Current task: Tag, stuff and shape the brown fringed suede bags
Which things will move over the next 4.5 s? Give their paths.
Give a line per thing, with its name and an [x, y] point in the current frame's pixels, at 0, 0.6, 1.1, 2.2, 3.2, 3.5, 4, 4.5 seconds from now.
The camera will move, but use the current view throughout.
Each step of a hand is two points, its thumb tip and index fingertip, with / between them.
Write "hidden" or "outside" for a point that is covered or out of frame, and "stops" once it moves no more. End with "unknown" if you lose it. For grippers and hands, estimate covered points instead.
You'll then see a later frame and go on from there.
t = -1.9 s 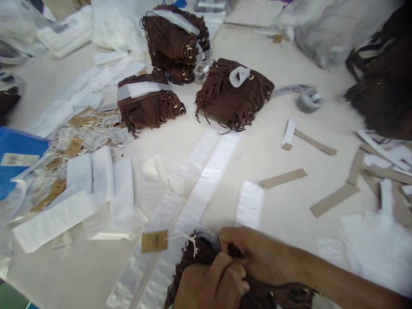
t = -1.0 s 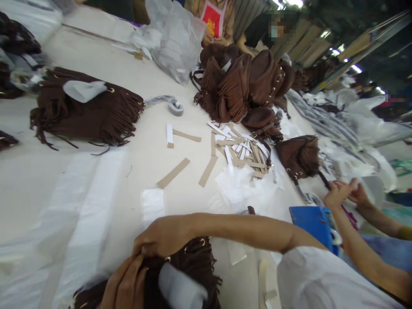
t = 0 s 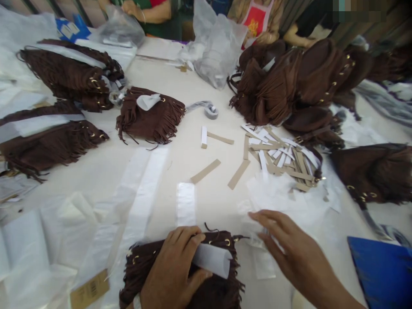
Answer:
brown fringed suede bag: [183, 273] [188, 279] [186, 279] [172, 281] [172, 274] [175, 267] [177, 261] outside
coiled wrapped bag strap: [282, 239] [281, 237] [281, 237] [248, 196] [192, 245] hidden hidden hidden
left hand: [202, 267]/[207, 240] [193, 261]/[201, 250] [195, 259]/[201, 249] [195, 272]/[202, 271] [190, 276]/[197, 276] [187, 270]/[194, 273] [186, 265]/[194, 266] [173, 289]/[190, 257]
right hand: [267, 238]/[256, 217] [228, 278]/[227, 281] [228, 253]/[222, 249] [253, 200]/[256, 186] [193, 254]/[182, 249] [197, 256]/[195, 262] [210, 284]/[193, 259] [213, 269]/[201, 240]

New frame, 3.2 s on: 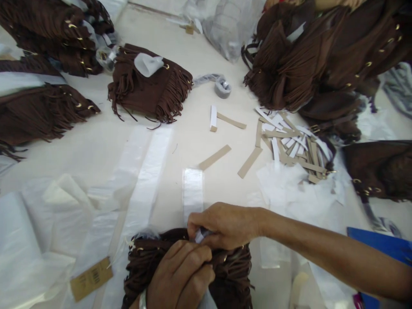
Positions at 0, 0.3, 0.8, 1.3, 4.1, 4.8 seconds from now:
brown fringed suede bag: [188, 275] [191, 267] [192, 260] outside outside outside
left hand: [205, 272]/[213, 274] [201, 266]/[211, 271] [200, 261]/[209, 262] [185, 284]/[204, 253] outside outside
right hand: [206, 248]/[193, 242] [211, 250]/[207, 255] [225, 279]/[204, 252] [226, 262]/[216, 235] unknown

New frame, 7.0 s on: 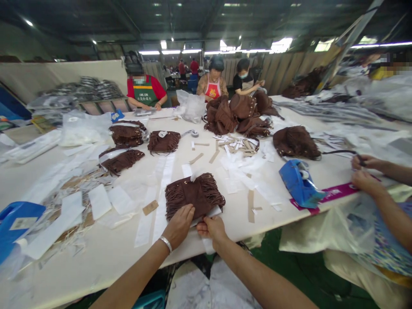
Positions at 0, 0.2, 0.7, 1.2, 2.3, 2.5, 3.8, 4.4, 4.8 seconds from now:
white foam pad: [209, 215] [209, 217] [208, 221] [207, 225] stops
left hand: [188, 219]/[197, 209] [192, 222]/[200, 208] [189, 223]/[205, 213] [212, 205]/[209, 209] [217, 209]/[217, 198] [214, 210]/[220, 197] [211, 211]/[221, 204] [212, 210]/[218, 202] [213, 213]/[219, 206]
right hand: [202, 216]/[204, 218] [212, 218]/[213, 218] [219, 216]/[211, 207] [227, 197]/[222, 197] [230, 204]/[227, 204] [230, 179]/[225, 178] [200, 172]/[204, 175] [224, 210]/[223, 204] [221, 210]/[219, 208]

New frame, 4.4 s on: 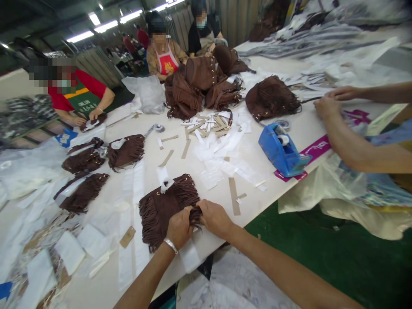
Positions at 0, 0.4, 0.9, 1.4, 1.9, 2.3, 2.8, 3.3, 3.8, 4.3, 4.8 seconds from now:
brown fringed suede bag: [169, 211] [168, 211] [168, 215] [165, 221] [154, 225] [160, 220] [161, 219] [161, 221] [164, 221] [164, 222] [160, 220]
white foam pad: [201, 224] [201, 224] [201, 224] [201, 224] [201, 224] [201, 224] [201, 224] [201, 224] [192, 227] [192, 228] [189, 230]
left hand: [189, 222]/[193, 211] [191, 225]/[196, 214] [192, 231]/[197, 215] [185, 239]/[186, 225] [139, 266]/[139, 252] [143, 248]/[144, 239] [146, 245]/[145, 236] [134, 257]/[133, 245] [155, 250]/[158, 257] [157, 249]/[155, 255] [159, 248]/[157, 253]
right hand: [202, 217]/[199, 210] [199, 217]/[198, 214] [204, 208]/[197, 200] [196, 211]/[191, 212] [154, 222]/[153, 222] [154, 222]/[153, 222] [154, 219]/[154, 220] [156, 220]/[156, 221] [157, 221]/[156, 223] [158, 222]/[156, 224] [167, 255]/[159, 237]

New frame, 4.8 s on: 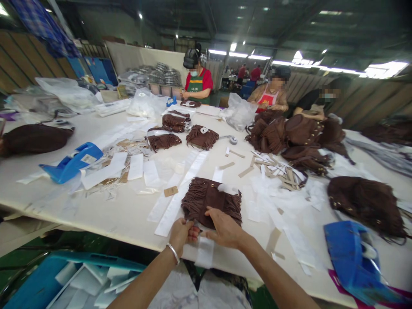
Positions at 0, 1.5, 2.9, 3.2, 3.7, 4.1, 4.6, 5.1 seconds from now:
left hand: [194, 221]/[191, 223] [213, 211]/[219, 208] [210, 197]/[212, 185] [211, 189]/[214, 182] [214, 185]/[215, 186] [211, 187]/[212, 187] [213, 196]/[217, 193] [213, 198]/[215, 196]
right hand: [206, 232]/[206, 215] [227, 226]/[221, 215] [224, 186]/[226, 183] [226, 185]/[227, 184] [221, 190]/[220, 186] [220, 198]/[212, 189] [223, 200]/[213, 194] [212, 183]/[209, 180]

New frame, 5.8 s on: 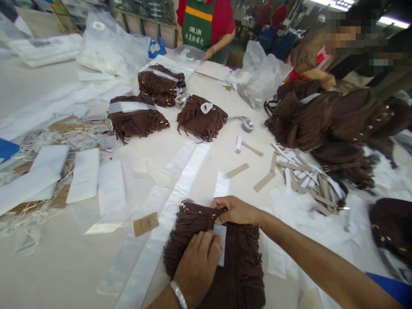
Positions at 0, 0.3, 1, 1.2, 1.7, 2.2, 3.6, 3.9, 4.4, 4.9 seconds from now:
brown fringed suede bag: [216, 256] [215, 257] [216, 259] [216, 259] [215, 257] [215, 259] [217, 264] [218, 262] [218, 265] [217, 255]
right hand: [218, 224]/[214, 217] [220, 222]/[214, 217] [211, 208]/[210, 211] [214, 215]/[208, 215] [203, 217]/[202, 215] [192, 220]/[193, 202] [187, 226]/[198, 216] [190, 216]/[193, 213] [186, 214]/[190, 212] [206, 207]/[200, 209]

